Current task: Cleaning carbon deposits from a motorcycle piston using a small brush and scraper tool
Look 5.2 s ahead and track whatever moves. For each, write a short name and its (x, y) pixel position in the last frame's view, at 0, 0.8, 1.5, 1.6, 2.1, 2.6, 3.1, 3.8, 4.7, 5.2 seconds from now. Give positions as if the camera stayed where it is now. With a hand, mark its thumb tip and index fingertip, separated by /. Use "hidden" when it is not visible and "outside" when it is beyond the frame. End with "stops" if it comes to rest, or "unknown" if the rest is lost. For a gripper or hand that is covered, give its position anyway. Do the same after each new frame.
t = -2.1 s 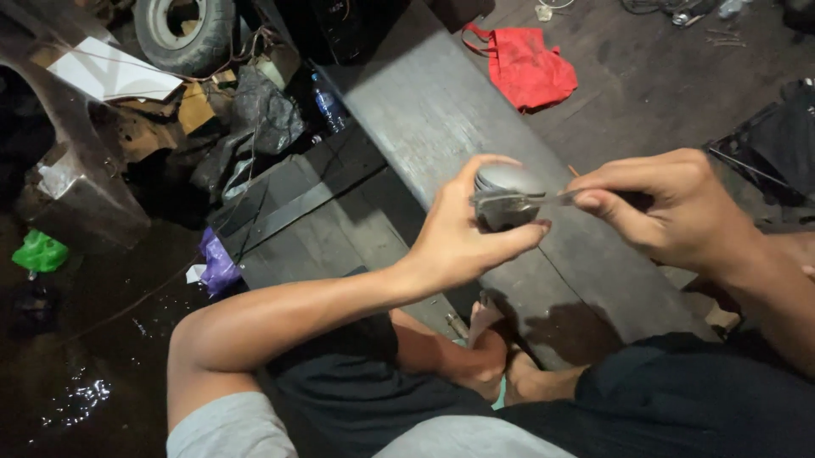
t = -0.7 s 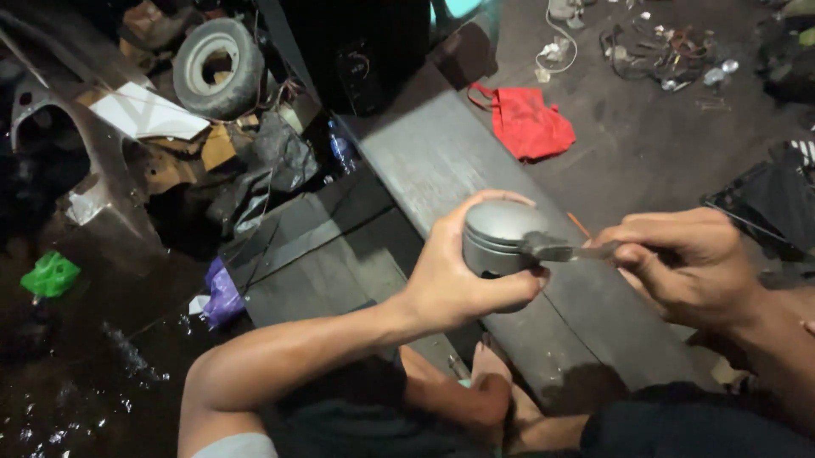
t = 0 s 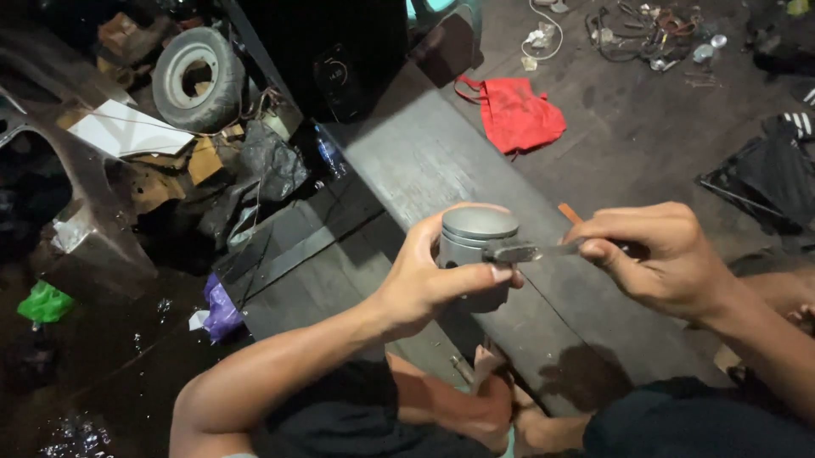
grey metal piston: (479, 247) (457, 249) (463, 241) (467, 236) (476, 242) (470, 241) (454, 250) (446, 276) (455, 294) (447, 293)
small clear-handled brush: (548, 251) (506, 259) (555, 248) (545, 258) (550, 258) (550, 251) (522, 247) (500, 244) (495, 286) (489, 284)
left hand: (497, 281)/(507, 223) (483, 292)/(489, 228) (494, 283)/(501, 227) (489, 283)/(502, 216) (498, 286)/(506, 229) (495, 284)/(503, 221) (479, 289)/(487, 235) (435, 268)/(468, 229) (435, 260)/(491, 253) (429, 262)/(479, 255)
right hand: (584, 248)/(576, 250) (539, 252)/(530, 247) (592, 242)/(577, 234) (581, 249)/(567, 240) (578, 247)/(562, 230) (583, 235)/(568, 223) (556, 231)/(542, 224) (546, 239)/(532, 230) (522, 276)/(516, 258) (512, 280)/(514, 265)

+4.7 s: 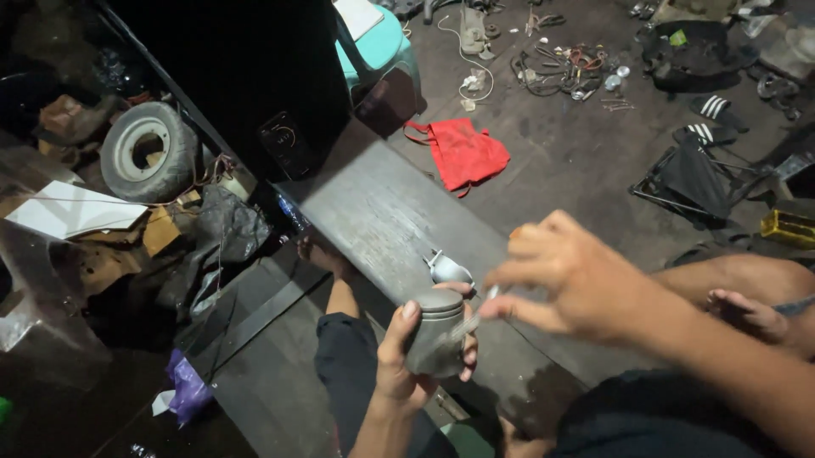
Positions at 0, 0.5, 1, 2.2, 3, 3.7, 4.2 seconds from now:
grey metal piston: (437, 332) (428, 330) (431, 334) (427, 331) (442, 326) (414, 326) (425, 328)
small clear-handled brush: (474, 321) (467, 318) (474, 315) (456, 283) (483, 323) (443, 277) (457, 283)
left hand: (412, 303)/(464, 285) (407, 302)/(453, 287) (407, 309)/(449, 283) (395, 309)/(439, 282) (414, 302)/(459, 281) (379, 304)/(430, 291) (391, 309)/(435, 279)
right hand: (497, 308)/(489, 291) (488, 312)/(488, 296) (487, 310)/(492, 294) (490, 266)/(487, 265) (510, 309)/(509, 306) (472, 261)/(473, 253) (494, 270)/(494, 267)

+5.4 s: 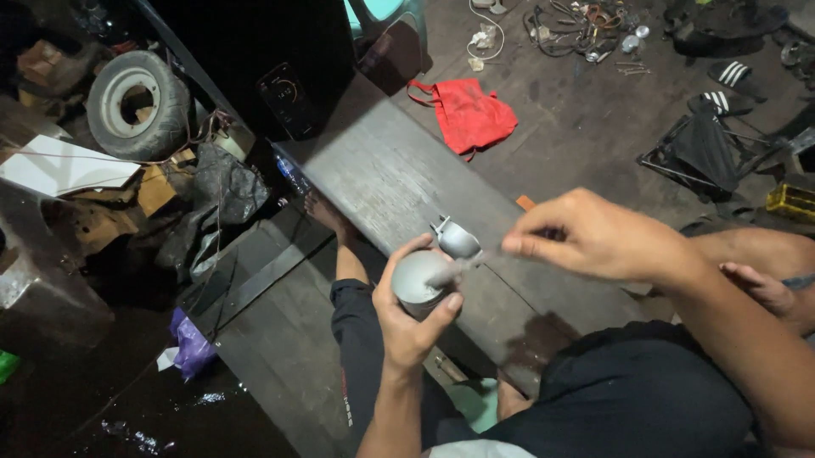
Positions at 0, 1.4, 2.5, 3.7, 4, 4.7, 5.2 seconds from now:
grey metal piston: (423, 284) (440, 284) (439, 280) (440, 287) (428, 269) stops
small clear-handled brush: (479, 260) (497, 234) (488, 238) (492, 254) (487, 275) (502, 249) (484, 259)
left hand: (457, 303)/(429, 240) (478, 288)/(438, 246) (476, 285)/(439, 243) (424, 288)/(432, 227) (388, 258)/(429, 219) stops
right hand: (517, 249)/(516, 248) (538, 228)/(551, 237) (524, 230)/(525, 228) (535, 247)/(524, 244) (525, 261)/(521, 259) (543, 238)/(569, 243) (530, 249)/(546, 250)

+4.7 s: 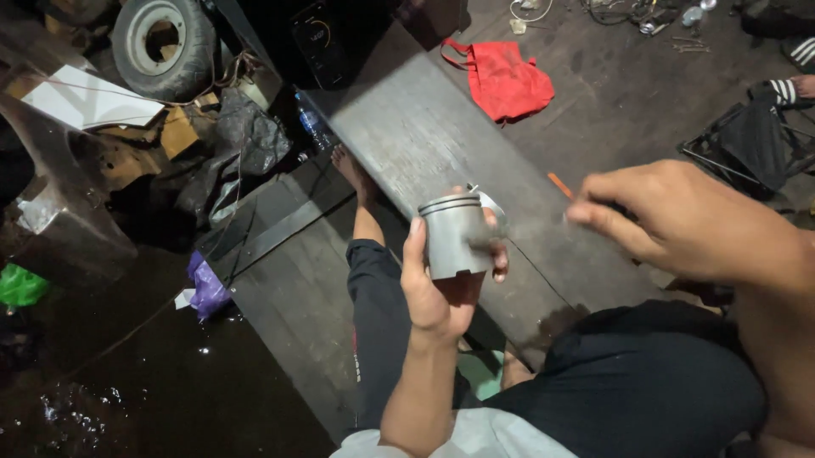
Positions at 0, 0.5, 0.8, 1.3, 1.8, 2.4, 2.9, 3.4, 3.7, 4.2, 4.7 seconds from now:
grey metal piston: (456, 237) (456, 243) (467, 248) (467, 251) (469, 255) (461, 258) (474, 270) (479, 274) (480, 272) (472, 269) (455, 269)
small clear-handled brush: (535, 226) (516, 234) (519, 252) (524, 230) (527, 231) (542, 217) (528, 237) (535, 241) (534, 242) (525, 246) (517, 231)
left hand: (418, 222)/(464, 189) (420, 226)/(462, 193) (431, 229)/(470, 198) (430, 234)/(472, 201) (431, 236)/(474, 204) (425, 240)/(468, 204) (445, 257)/(472, 212) (453, 261)/(478, 219) (455, 261)/(481, 216) (446, 259)/(468, 215) (423, 261)/(449, 214)
right hand: (581, 218)/(608, 226) (567, 228)/(582, 231) (566, 240)/(583, 244) (577, 224)/(569, 222) (582, 226)/(575, 220) (600, 216)/(599, 216) (576, 234)/(570, 230) (583, 238)/(578, 231) (585, 240)/(575, 237) (581, 241)/(576, 239) (571, 226)/(573, 227)

